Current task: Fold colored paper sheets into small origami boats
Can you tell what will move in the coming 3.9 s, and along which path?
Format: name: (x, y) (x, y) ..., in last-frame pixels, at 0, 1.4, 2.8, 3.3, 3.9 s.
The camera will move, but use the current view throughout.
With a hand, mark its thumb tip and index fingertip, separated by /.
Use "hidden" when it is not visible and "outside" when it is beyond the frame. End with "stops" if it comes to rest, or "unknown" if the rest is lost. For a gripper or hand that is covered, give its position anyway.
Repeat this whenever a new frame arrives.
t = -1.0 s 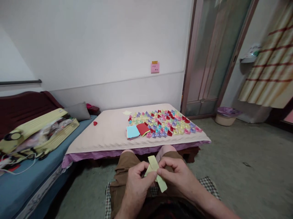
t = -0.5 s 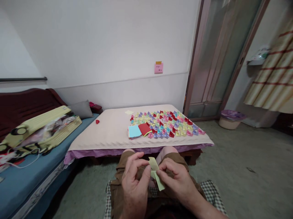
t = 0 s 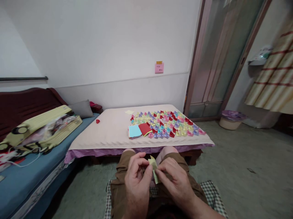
pale yellow origami paper: (154, 168) (156, 176) (156, 178) stops
left hand: (149, 165)/(150, 166) (156, 168)/(150, 157) (149, 166)/(152, 168) (144, 157)/(148, 162) (150, 164)/(150, 170)

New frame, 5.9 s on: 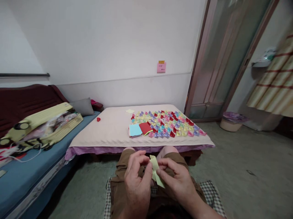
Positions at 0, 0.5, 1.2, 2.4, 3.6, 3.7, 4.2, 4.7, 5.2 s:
pale yellow origami paper: (156, 170) (155, 169) (154, 174) (160, 182) (164, 186) (164, 184) (156, 172) (160, 167) (155, 168)
left hand: (148, 163)/(151, 163) (152, 162)/(153, 165) (151, 161)/(153, 168) (156, 165)/(152, 164) (160, 176)/(155, 173) (157, 170)/(156, 165) (148, 162)/(146, 155) (149, 165)/(153, 169) (149, 163)/(149, 155)
right hand: (158, 169)/(155, 167) (158, 168)/(155, 168) (157, 172)/(153, 169) (161, 177)/(158, 168) (163, 178)/(162, 169) (162, 176)/(162, 168) (168, 175)/(167, 169) (172, 172)/(167, 174) (167, 177)/(162, 180)

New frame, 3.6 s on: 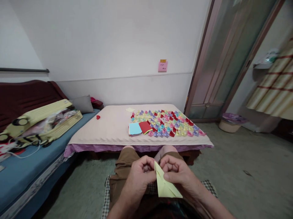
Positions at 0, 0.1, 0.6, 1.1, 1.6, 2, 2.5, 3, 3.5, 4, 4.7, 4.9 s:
pale yellow origami paper: (164, 184) (164, 183) (156, 171) (160, 166) (156, 167) (160, 176) (159, 170) (161, 169) (161, 165) (161, 164) (163, 165) (163, 163)
left hand: (160, 175)/(156, 172) (158, 168)/(157, 164) (149, 161)/(146, 154) (150, 163)/(154, 167) (149, 162)/(149, 153) (162, 177)/(161, 156) (159, 170)/(158, 163) (160, 170)/(158, 165) (155, 170)/(159, 172) (158, 172)/(153, 172) (158, 164)/(157, 173) (161, 164)/(159, 167)
right hand: (163, 177)/(162, 167) (162, 175)/(162, 167) (169, 174)/(167, 168) (173, 171)/(167, 173) (168, 176)/(163, 179) (164, 167)/(165, 169) (165, 172)/(168, 174) (162, 165)/(164, 167) (168, 173)/(165, 175) (164, 170)/(163, 166) (163, 166)/(167, 174) (163, 165)/(166, 172)

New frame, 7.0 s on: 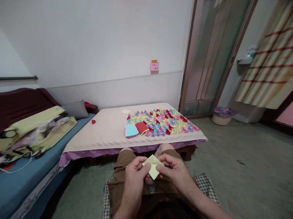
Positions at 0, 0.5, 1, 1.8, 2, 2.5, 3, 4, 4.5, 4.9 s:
pale yellow origami paper: (153, 165) (157, 169) (156, 171) (156, 172) (156, 171) (155, 166) (156, 163) (159, 167) (157, 170) (157, 167)
left hand: (152, 163)/(151, 162) (153, 174)/(156, 173) (154, 176)/(159, 187) (153, 169)/(159, 176) (151, 168)/(160, 175) (157, 169)/(159, 173) (154, 165)/(155, 172) (159, 171)/(157, 181) (155, 167)/(155, 169) (158, 170)/(154, 160)
right hand: (155, 166)/(156, 166) (165, 172)/(158, 176) (163, 170)/(160, 176) (164, 172)/(162, 176) (165, 172)/(162, 177) (166, 168)/(165, 174) (165, 168)/(163, 165) (163, 164)/(164, 171) (161, 168)/(163, 172) (159, 165)/(159, 166)

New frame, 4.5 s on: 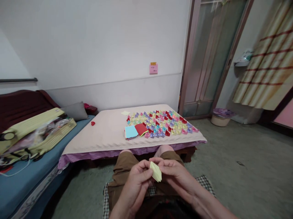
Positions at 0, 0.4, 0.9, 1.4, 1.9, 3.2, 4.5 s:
pale yellow origami paper: (156, 172) (156, 169) (156, 167) (156, 166) (155, 166) (151, 166) (153, 168)
left hand: (155, 169)/(154, 171) (157, 172)/(153, 162) (152, 171)/(157, 169) (152, 169)/(155, 168) (151, 169)/(154, 168) (145, 166)/(149, 170) (149, 167)/(148, 160)
right hand: (160, 169)/(162, 174) (159, 166)/(159, 168) (157, 165)/(158, 166) (156, 162)/(156, 163) (157, 162)/(158, 164) (155, 165)/(155, 165) (156, 171)/(155, 170)

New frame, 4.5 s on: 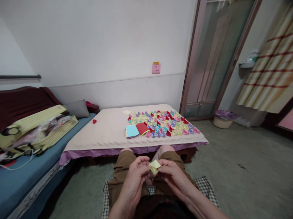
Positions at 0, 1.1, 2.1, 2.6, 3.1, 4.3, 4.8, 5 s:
pale yellow origami paper: (155, 167) (155, 170) (156, 175) (156, 173) (158, 175) (157, 172) stops
left hand: (151, 166)/(149, 159) (154, 170)/(150, 161) (155, 176)/(153, 165) (156, 170)/(152, 163) (154, 168)/(155, 160) (152, 169)/(152, 156) (153, 173)/(154, 157) (153, 174)/(154, 158)
right hand: (158, 170)/(157, 169) (157, 172)/(156, 174) (158, 175)/(158, 176) (156, 172)/(159, 175) (158, 165)/(162, 175) (161, 171)/(162, 175) (159, 175)/(158, 176) (159, 174)/(156, 176)

